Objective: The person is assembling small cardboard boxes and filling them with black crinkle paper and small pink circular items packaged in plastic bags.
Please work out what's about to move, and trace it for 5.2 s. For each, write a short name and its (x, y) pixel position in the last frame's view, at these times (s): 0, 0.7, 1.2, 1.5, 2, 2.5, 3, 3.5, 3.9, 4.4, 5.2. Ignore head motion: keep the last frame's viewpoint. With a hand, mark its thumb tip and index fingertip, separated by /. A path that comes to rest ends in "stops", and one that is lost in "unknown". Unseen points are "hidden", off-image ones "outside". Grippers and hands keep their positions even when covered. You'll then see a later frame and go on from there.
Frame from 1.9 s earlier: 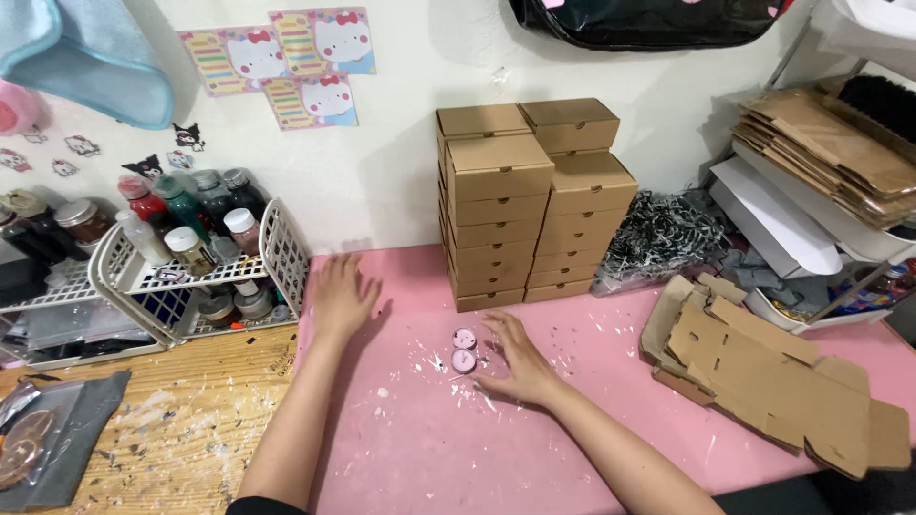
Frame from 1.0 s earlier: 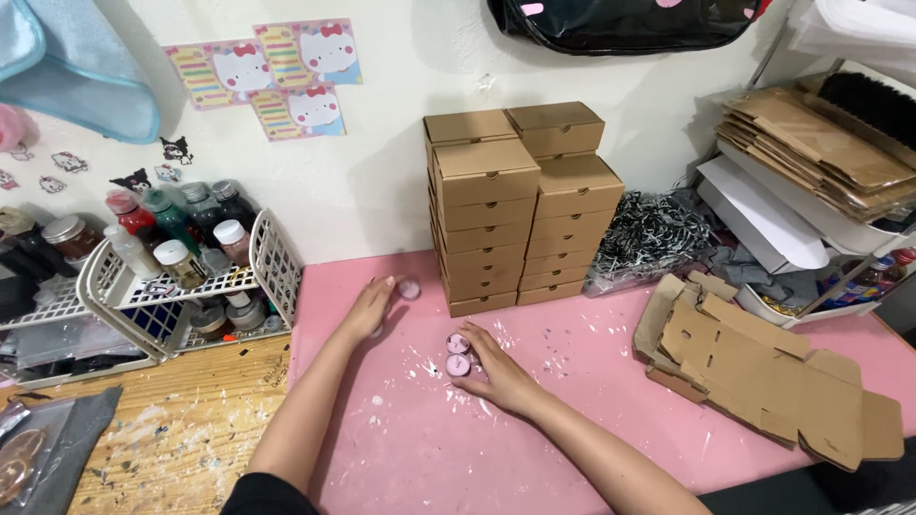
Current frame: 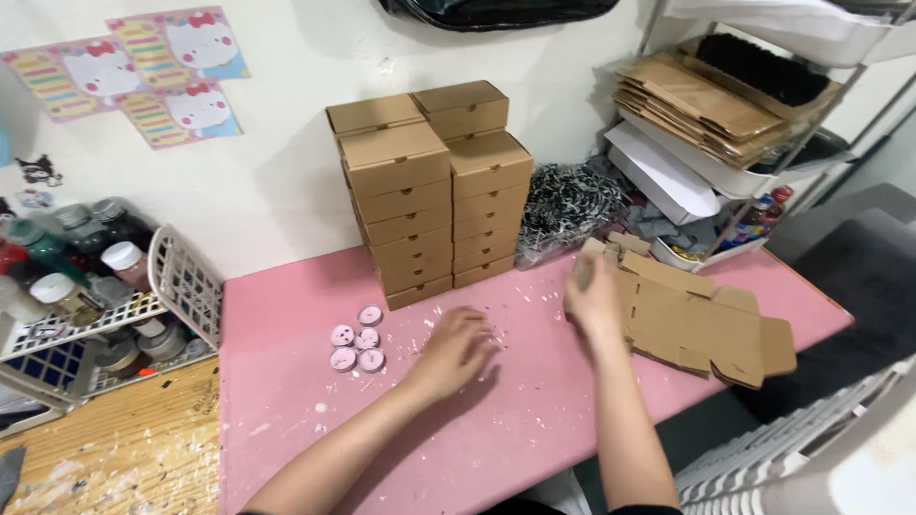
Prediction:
foldable brown cardboard box: (687, 318) (711, 315) (566, 242) (550, 258) (548, 280) (560, 302) (576, 311) (576, 293) (566, 296) (524, 315) (514, 303)
left hand: (488, 350)/(488, 332) (600, 316)/(600, 310) (508, 258)/(532, 212) (513, 331)/(512, 217) (496, 302)/(475, 242) (507, 304)/(501, 278) (508, 394)/(542, 283) (540, 332)/(518, 282) (524, 344)/(517, 291) (469, 320)/(478, 291) (529, 264)/(522, 247)
right hand: (568, 274)/(584, 255) (666, 284)/(655, 286) (585, 344)/(581, 329) (546, 369)/(536, 357) (616, 388)/(644, 297) (604, 366)/(620, 343) (591, 350)/(625, 304) (580, 345)/(631, 303) (579, 357)/(601, 305) (586, 333)/(587, 332) (558, 199)/(557, 188)

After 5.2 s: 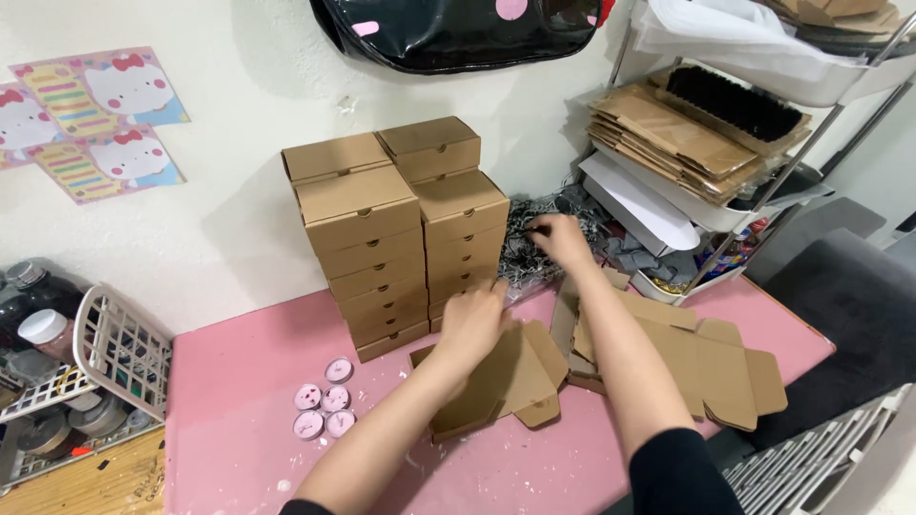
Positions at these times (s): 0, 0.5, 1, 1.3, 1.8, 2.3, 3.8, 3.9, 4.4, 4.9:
bunch of black crinkle paper: hidden hidden (526, 244) (504, 258) (496, 274) (465, 326) (469, 389) stops
left hand: (507, 313)/(499, 295) (529, 246)/(536, 236) (510, 250)/(521, 231) (475, 275)/(484, 256) (456, 289)/(472, 266) (433, 320)/(445, 300) (443, 371)/(455, 344) (460, 384)/(458, 358) (449, 387)/(449, 373) (453, 392)/(448, 370)
right hand: (533, 237)/(532, 225) (557, 251)/(560, 199) (550, 233)/(539, 219) (555, 235)/(541, 206) (533, 246)/(526, 242) (561, 227)/(566, 206) (484, 340)/(482, 335) (496, 328)/(493, 326) (472, 368)/(473, 353) (474, 370)/(474, 358)

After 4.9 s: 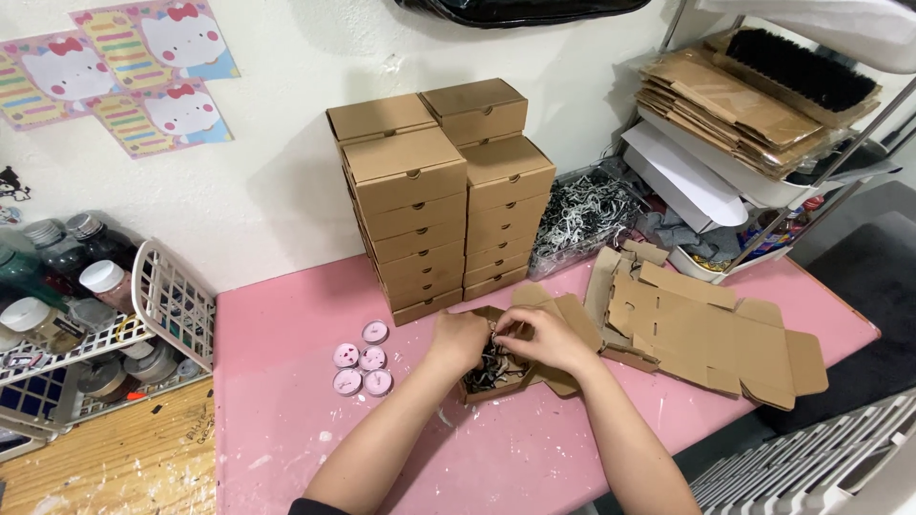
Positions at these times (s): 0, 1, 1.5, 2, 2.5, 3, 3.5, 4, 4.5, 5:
foldable brown cardboard box: (518, 360) (518, 354) (502, 358) (500, 353) (500, 354) (499, 349) (502, 352) (495, 369) stops
bunch of black crinkle paper: (494, 365) (491, 363) (470, 376) (464, 365) (463, 364) (466, 363) (467, 368) (452, 371) stops
small clear plastic bag: hidden hidden hidden hidden hidden (559, 204) (581, 225) (506, 304) (489, 294) (494, 286)
left hand: (475, 365)/(471, 343) (479, 354)/(480, 343) (476, 355)/(475, 348) (468, 345)/(467, 335) (473, 350)/(467, 338) (480, 337)/(480, 332) (482, 342)/(485, 327) (488, 286)/(497, 278) (473, 279)/(478, 281) (481, 294)/(477, 288)
right hand: (498, 343)/(499, 332) (583, 293)/(580, 284) (537, 244)/(532, 236) (541, 256)/(551, 236) (538, 235)/(542, 228) (561, 215)/(562, 205) (597, 235)/(592, 230) (519, 306)/(520, 309) (503, 330)/(497, 325) (507, 318)/(496, 303)

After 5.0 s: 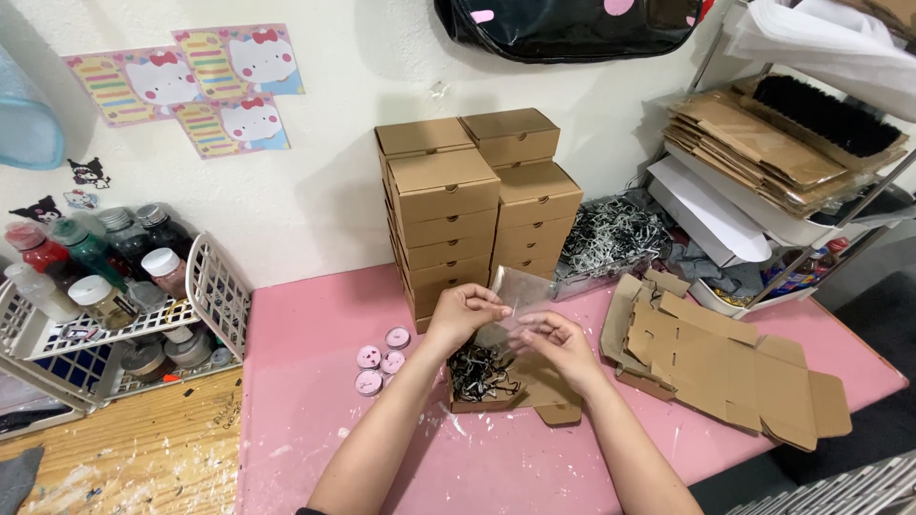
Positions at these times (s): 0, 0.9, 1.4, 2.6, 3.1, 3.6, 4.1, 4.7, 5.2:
pink tealight candle: hidden hidden hidden hidden (396, 385) (408, 382) (466, 297) (469, 302) (472, 303)
small clear plastic bag: (517, 303) (511, 324) (510, 355) (488, 366) (450, 321) (451, 317) (470, 333) (473, 343) (474, 341)
left hand: (503, 310)/(499, 303) (512, 316)/(506, 308) (522, 348)/(524, 294) (485, 344)/(486, 341) (436, 313)/(433, 314) (439, 315)/(437, 315) (453, 334)/(459, 330) (462, 339)/(468, 333) (467, 338)/(471, 332)
right hand: (527, 335)/(518, 320) (535, 334)/(549, 292) (532, 340)/(534, 339) (507, 348)/(504, 328) (407, 415)/(423, 376) (414, 400)/(413, 370) (477, 313)/(461, 278) (481, 306)/(455, 284) (481, 302)/(468, 291)

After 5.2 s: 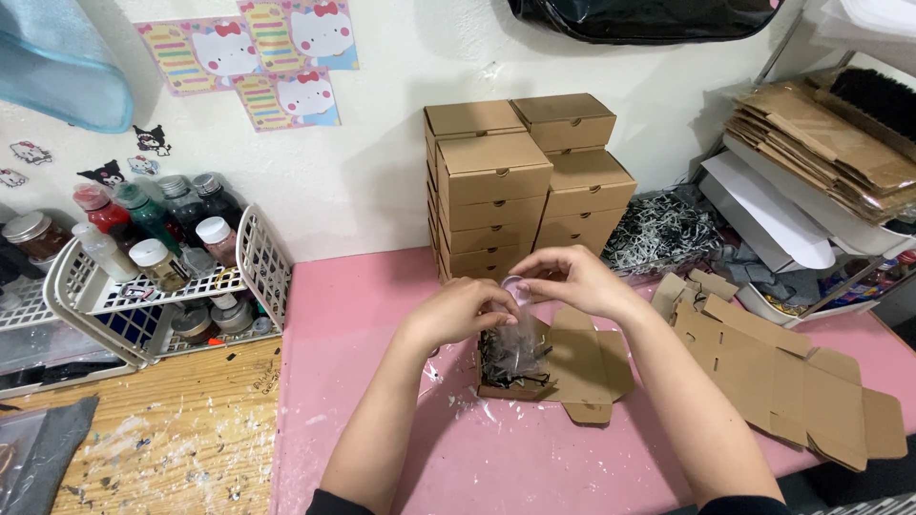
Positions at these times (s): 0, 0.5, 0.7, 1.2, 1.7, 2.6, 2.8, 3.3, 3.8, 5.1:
pink tealight candle: (517, 290) (521, 308) (516, 330) (527, 321) (536, 317) (523, 344) (509, 354) (504, 360) (509, 363) (513, 375)
foldable brown cardboard box: (552, 365) (552, 365) (552, 365) (552, 365) (552, 365) (549, 375) (546, 375) (544, 368) (543, 369) (519, 361)
small clear plastic bag: (515, 329) (518, 335) (519, 337) (529, 311) (539, 307) (525, 338) (513, 348) (508, 353) (511, 354) (503, 371)
left hand: (509, 326)/(513, 320) (514, 326)/(517, 316) (516, 318)/(514, 310) (527, 304)/(529, 276) (531, 309)/(530, 283) (481, 334)/(461, 348) (476, 335)/(466, 354) (482, 332)/(467, 348) (489, 342)/(470, 345) (490, 406)/(465, 347)
right hand: (526, 290)/(513, 278) (527, 294)/(521, 292) (528, 302)/(522, 297) (538, 318)/(530, 308) (559, 307)/(551, 299) (534, 339)/(554, 296) (518, 348)/(533, 305) (506, 356)/(516, 336) (524, 346)/(531, 332) (560, 332)/(544, 299)

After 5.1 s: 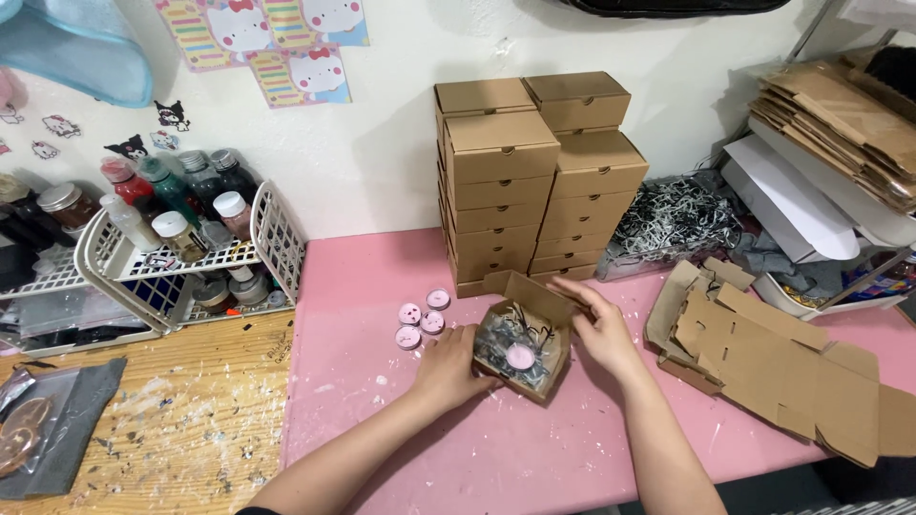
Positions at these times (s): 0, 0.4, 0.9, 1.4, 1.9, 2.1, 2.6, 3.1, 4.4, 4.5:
left hand: (497, 386)/(474, 327) (508, 379)/(482, 313) (515, 388)/(475, 308) (512, 388)/(481, 312) (513, 381)/(463, 306) (514, 385)/(478, 310) (517, 380)/(466, 308) (511, 369)/(471, 301) (500, 351)/(488, 317) (500, 352)/(489, 319)
right hand: (569, 315)/(554, 281) (559, 310)/(561, 285) (549, 316)/(549, 295) (561, 312)/(562, 302) (565, 319)/(559, 316) (560, 322)/(549, 325) (558, 324)/(565, 308) (536, 347)/(554, 308) (543, 351)/(535, 324) (543, 354)/(535, 326)

